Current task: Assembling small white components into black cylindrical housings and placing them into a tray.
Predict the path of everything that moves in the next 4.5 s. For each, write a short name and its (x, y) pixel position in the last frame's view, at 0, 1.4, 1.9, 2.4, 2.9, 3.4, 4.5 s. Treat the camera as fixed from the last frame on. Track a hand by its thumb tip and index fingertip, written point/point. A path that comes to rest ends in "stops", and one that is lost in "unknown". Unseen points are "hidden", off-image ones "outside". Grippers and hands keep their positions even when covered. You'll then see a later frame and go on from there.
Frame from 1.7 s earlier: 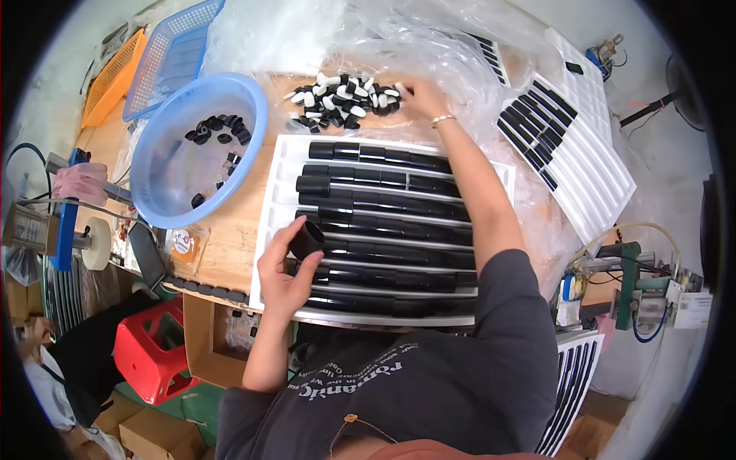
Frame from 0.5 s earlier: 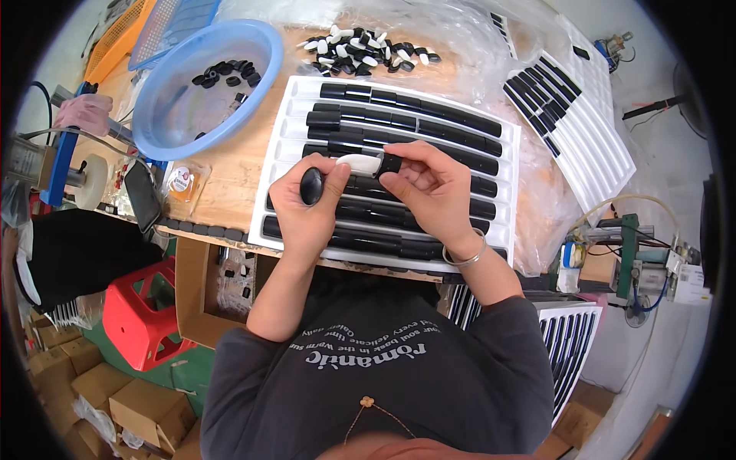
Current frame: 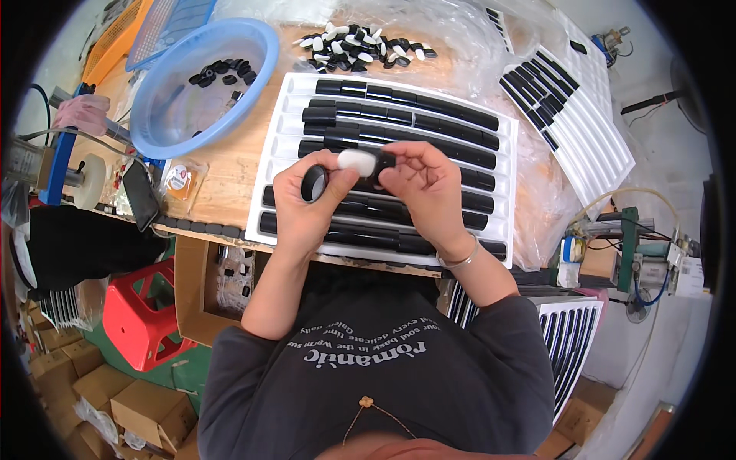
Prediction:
black cylindrical housing: (314, 183) (386, 202) (431, 211) (513, 229) (499, 221) stops
white insert with black base: (365, 163) (402, 192) hidden hidden hidden hidden hidden
black cylindrical housing: hidden hidden hidden hidden (479, 198) (442, 172) (356, 161)
white insert with black base: hidden hidden hidden hidden hidden (402, 53) (378, 153)
left hand: (356, 176)/(349, 160) (386, 221)/(400, 179) (416, 230)/(436, 197) (457, 229)/(470, 212) (476, 215)/(494, 205) (440, 188)/(457, 153) (353, 177)/(358, 140)
right hand: (383, 174)/(384, 145) (410, 199)/(397, 175) (442, 189)/(426, 170) (515, 231)/(518, 232) (515, 223)/(521, 219) (411, 62)/(406, 60) (381, 164)/(370, 141)

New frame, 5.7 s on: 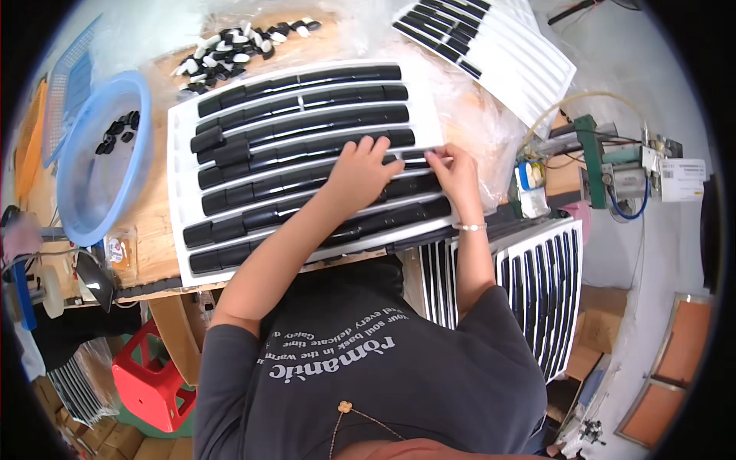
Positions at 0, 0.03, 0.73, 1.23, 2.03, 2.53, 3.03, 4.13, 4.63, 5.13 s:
black cylindrical housing: (389, 161) (389, 160) (222, 197) (189, 188) (214, 197) (230, 203) (297, 210) (348, 178) (388, 163) (388, 163)
white insert with black base: hidden hidden (266, 43) (231, 158) (246, 150) (256, 186) hidden hidden hidden hidden
left hand: (384, 179)/(402, 164) (385, 179)/(400, 165) (244, 203)/(226, 172) (211, 165)/(206, 162) (236, 202)/(200, 155) (252, 213)/(232, 181) (309, 226)/(296, 191) (351, 196)/(353, 167) (364, 184)/(373, 164) (345, 199)/(349, 166)
right hand: (429, 152)/(436, 146) (427, 149)/(435, 143) (266, 55)/(272, 45) (243, 178)/(232, 162) (265, 155)/(255, 128) (268, 185)/(264, 164) (283, 138)/(244, 149) (443, 127)/(408, 116) (454, 99)/(429, 100) (232, 60)/(233, 56)

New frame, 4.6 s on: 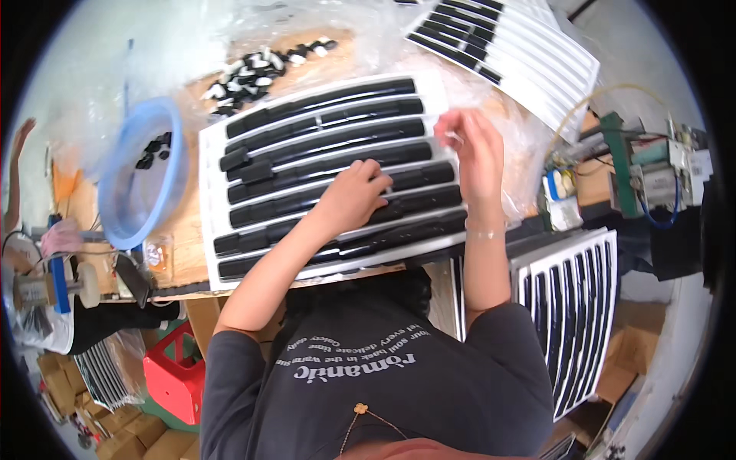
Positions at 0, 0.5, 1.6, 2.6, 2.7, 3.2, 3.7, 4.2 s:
black cylindrical housing: hidden hidden (293, 199) (310, 216) (302, 217) (324, 261) (382, 182) (376, 186)
white insert with black base: hidden hidden (333, 190) (329, 192) (319, 196) hidden hidden hidden
left hand: (383, 201)/(391, 181) (361, 216)/(361, 184) (298, 196)/(281, 165) (325, 221)/(314, 190) (316, 222)/(305, 193) (332, 267)/(329, 239) (379, 196)/(381, 173) (344, 210)/(351, 187)
right hand: (458, 110)/(434, 113) (257, 83)/(258, 79) (324, 192)/(335, 188) (333, 205)/(336, 202) (333, 205)/(329, 200) (326, 212)/(305, 218) (452, 119)/(425, 109) (282, 62)/(279, 50)

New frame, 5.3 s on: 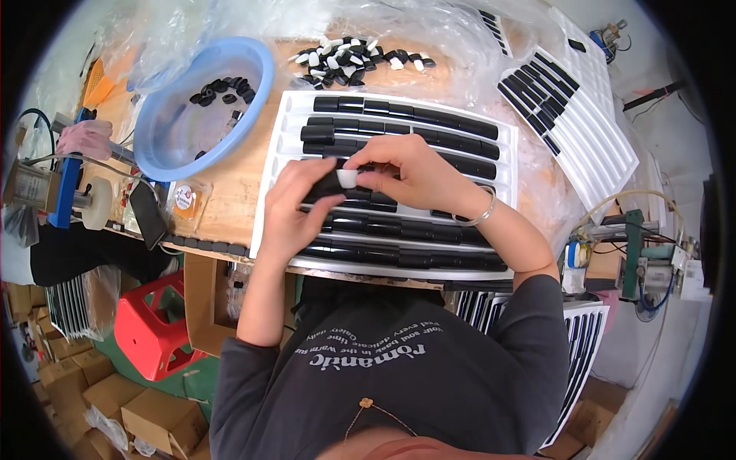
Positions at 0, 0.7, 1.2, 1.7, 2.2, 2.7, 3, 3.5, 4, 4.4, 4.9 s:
black cylindrical housing: (323, 185) (383, 214) (426, 202) (417, 205) stops
black cylindrical housing: (381, 202) hidden hidden (383, 201) (317, 162) (367, 177) (395, 225) (402, 200) (353, 172) (386, 200) (386, 203)
white insert with black base: hidden hidden hidden (387, 60) (353, 125) (390, 165) hidden hidden hidden hidden hidden
white insert with black base: hidden hidden hidden hidden hidden hidden hidden hidden hidden (415, 62) (385, 72)
left hand: (336, 198)/(331, 163) (385, 221)/(393, 187) (418, 214)/(427, 190) (378, 218)/(394, 204) (332, 173)/(318, 147) (369, 191)/(366, 161) (385, 230)/(398, 209) (385, 210)/(407, 180) (346, 189)/(360, 159) (382, 216)/(394, 191) (346, 211)/(363, 197)
right hand: (362, 179)/(350, 163) (409, 181)/(361, 137) (448, 109)/(426, 99) (391, 60)/(383, 46) (361, 106)/(367, 109) (393, 146)/(388, 153) (395, 163)/(366, 160) (415, 135)/(368, 151) (412, 57)/(414, 57) (410, 62)/(418, 62) (389, 76)/(390, 68)

